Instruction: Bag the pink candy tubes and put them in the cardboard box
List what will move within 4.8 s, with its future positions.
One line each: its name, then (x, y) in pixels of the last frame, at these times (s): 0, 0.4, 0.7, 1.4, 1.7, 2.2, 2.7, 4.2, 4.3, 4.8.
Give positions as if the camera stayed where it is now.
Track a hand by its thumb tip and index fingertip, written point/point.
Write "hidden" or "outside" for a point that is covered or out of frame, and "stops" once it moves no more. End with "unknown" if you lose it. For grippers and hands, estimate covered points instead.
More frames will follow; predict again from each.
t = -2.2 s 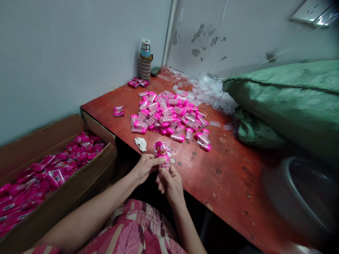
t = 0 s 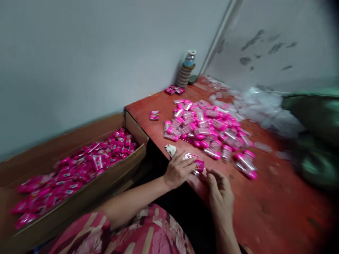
pink printed plastic bag: (196, 165) (201, 168) (201, 168) (199, 165) (193, 162) (192, 162) (192, 163) (206, 166) (206, 167) (207, 170)
clear candy tube with pink cap: (245, 161) (245, 161) (245, 161) (244, 160) (230, 173) (200, 185) stops
left hand: (194, 170)/(201, 167) (196, 167)/(198, 164) (200, 173)/(199, 177) (198, 167)/(195, 170) (192, 162)/(190, 164) (190, 162)/(190, 163) (191, 163)/(190, 164) (208, 177)/(206, 185) (208, 180)/(206, 187) (209, 179)/(207, 185)
right hand: (209, 175)/(209, 171) (206, 167)/(209, 161) (201, 169)/(202, 165) (244, 162)/(249, 155) (237, 176)/(227, 173) (208, 188)/(204, 181) (212, 187)/(208, 180) (210, 187)/(211, 186) stops

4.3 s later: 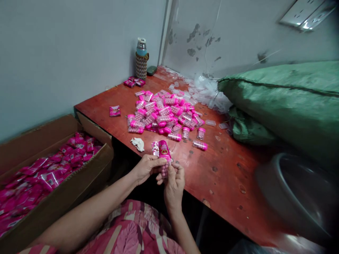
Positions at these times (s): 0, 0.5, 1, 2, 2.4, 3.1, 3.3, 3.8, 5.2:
pink printed plastic bag: (164, 150) (165, 152) (165, 153) (169, 161) (167, 164) (171, 150) (170, 151) (168, 153) (169, 157)
clear candy tube with pink cap: (165, 166) (165, 166) (166, 167) (164, 166) (163, 169) (169, 164) (169, 165) (166, 167) (170, 171)
left hand: (166, 160)/(167, 167) (167, 160)/(168, 165) (167, 162)/(168, 170) (168, 169)/(169, 169) (171, 169)/(168, 174) (163, 158)/(164, 154) (164, 161)/(167, 160) (162, 161)/(164, 164) (167, 165)/(169, 171)
right hand: (171, 166)/(171, 165) (170, 168)/(172, 167) (172, 169)/(172, 169) (173, 158)/(173, 161) (179, 155)/(177, 156) (172, 168)/(169, 166) (170, 170)/(168, 168) (169, 171)/(167, 171) (171, 175)/(169, 172)

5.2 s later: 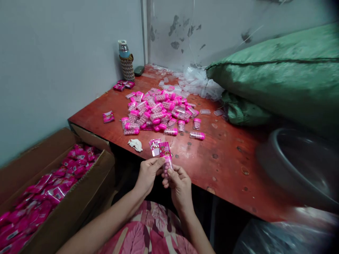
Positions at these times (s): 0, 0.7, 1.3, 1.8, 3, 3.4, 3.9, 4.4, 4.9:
pink printed plastic bag: (165, 152) (165, 153) (163, 153) (164, 154) (166, 156) (167, 160) (164, 162) (165, 161) (156, 154)
clear candy tube with pink cap: (167, 166) (167, 165) (165, 165) (165, 167) (169, 167) (170, 173) (167, 173) (169, 174) (167, 176)
left hand: (164, 160)/(167, 166) (160, 161)/(163, 163) (158, 160)/(160, 163) (157, 161)/(159, 165) (165, 156)/(164, 155) (168, 159)/(166, 160) (166, 159)/(164, 162) (165, 161)/(165, 163) (156, 154)/(156, 152)

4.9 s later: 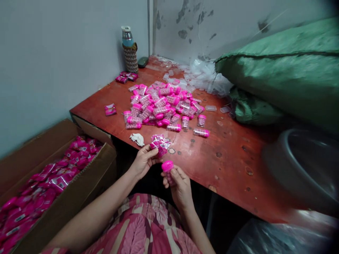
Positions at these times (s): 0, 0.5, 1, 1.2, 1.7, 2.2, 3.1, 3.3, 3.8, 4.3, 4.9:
pink printed plastic bag: (158, 150) (170, 156) (179, 155) (174, 156) (172, 160) (167, 158) (169, 150) (170, 151) (171, 151) (173, 152) (167, 156)
clear candy tube with pink cap: (169, 172) (186, 154) hidden hidden hidden (188, 156) (178, 166) (177, 167) (176, 165) (177, 165) (173, 169)
left hand: (159, 149)/(159, 147) (170, 154)/(170, 153) (173, 163)/(174, 156) (179, 163)/(180, 162) (174, 155)/(176, 158) (169, 153)/(170, 153) (167, 148)/(167, 149) (169, 149)/(169, 150) (177, 155)/(177, 155) (181, 162)/(181, 162) (177, 164)/(179, 162)
right hand: (174, 168)/(168, 167) (185, 152)/(187, 144) (184, 147)/(186, 144) (180, 148)/(182, 145) (177, 151)/(177, 149) (190, 160)/(193, 162) (179, 172)/(180, 169) (178, 172)/(179, 170) (177, 172)/(178, 169) (177, 174)/(179, 171) (174, 177)/(174, 174)

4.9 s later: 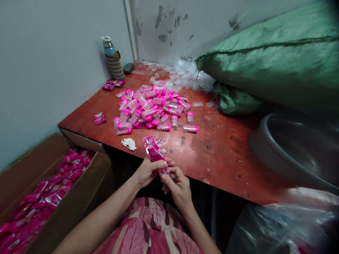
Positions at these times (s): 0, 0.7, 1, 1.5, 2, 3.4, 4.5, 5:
pink printed plastic bag: (157, 157) (153, 149) (153, 147) (171, 161) (170, 163) (162, 150) (162, 153) (161, 157)
clear candy tube with pink cap: (163, 169) (164, 168) (179, 157) hidden hidden (167, 166) (166, 169) (166, 174)
left hand: (166, 162)/(169, 160) (158, 148)/(160, 149) (155, 146)/(159, 148) (173, 165)/(176, 168) (167, 158)/(170, 161) (161, 147)/(161, 151) (167, 159)/(168, 163) (168, 168)/(169, 170)
right hand: (165, 176)/(165, 173) (167, 173)/(167, 171) (183, 161)/(183, 159) (173, 151)/(175, 148) (174, 153)/(175, 152) (171, 169)/(167, 168) (171, 169)/(164, 170) (170, 173)/(163, 173)

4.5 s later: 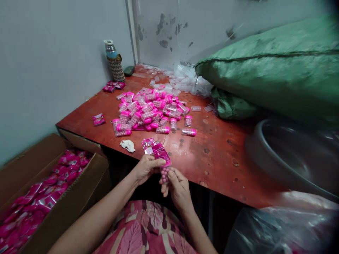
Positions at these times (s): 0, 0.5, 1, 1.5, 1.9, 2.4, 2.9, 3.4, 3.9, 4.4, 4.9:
pink printed plastic bag: (162, 155) (160, 159) (161, 160) (162, 158) (168, 156) (173, 153) (171, 153) (170, 153) (172, 155) (163, 146) (167, 149)
clear candy tube with pink cap: (165, 171) (165, 176) (167, 172) (166, 173) (171, 172) (171, 166) (171, 165) (170, 165) (171, 168) (163, 159) (167, 162)
left hand: (166, 161)/(167, 166) (167, 170)/(168, 173) (170, 170)/(174, 166) (170, 163)/(172, 162) (165, 160)/(175, 162) (166, 155)/(170, 163) (169, 163)/(173, 169) (171, 164)/(173, 164) (173, 167)/(175, 169) (166, 160)/(167, 161) (164, 159)/(168, 165)
right hand: (170, 171)/(163, 172) (169, 176)/(162, 176) (171, 177)/(166, 170) (170, 175)/(165, 171) (175, 168)/(169, 174) (174, 171)/(167, 170) (174, 170)/(167, 173) (180, 164)/(176, 161) (180, 163)/(177, 166) (169, 182)/(166, 187) (169, 171)/(168, 166)

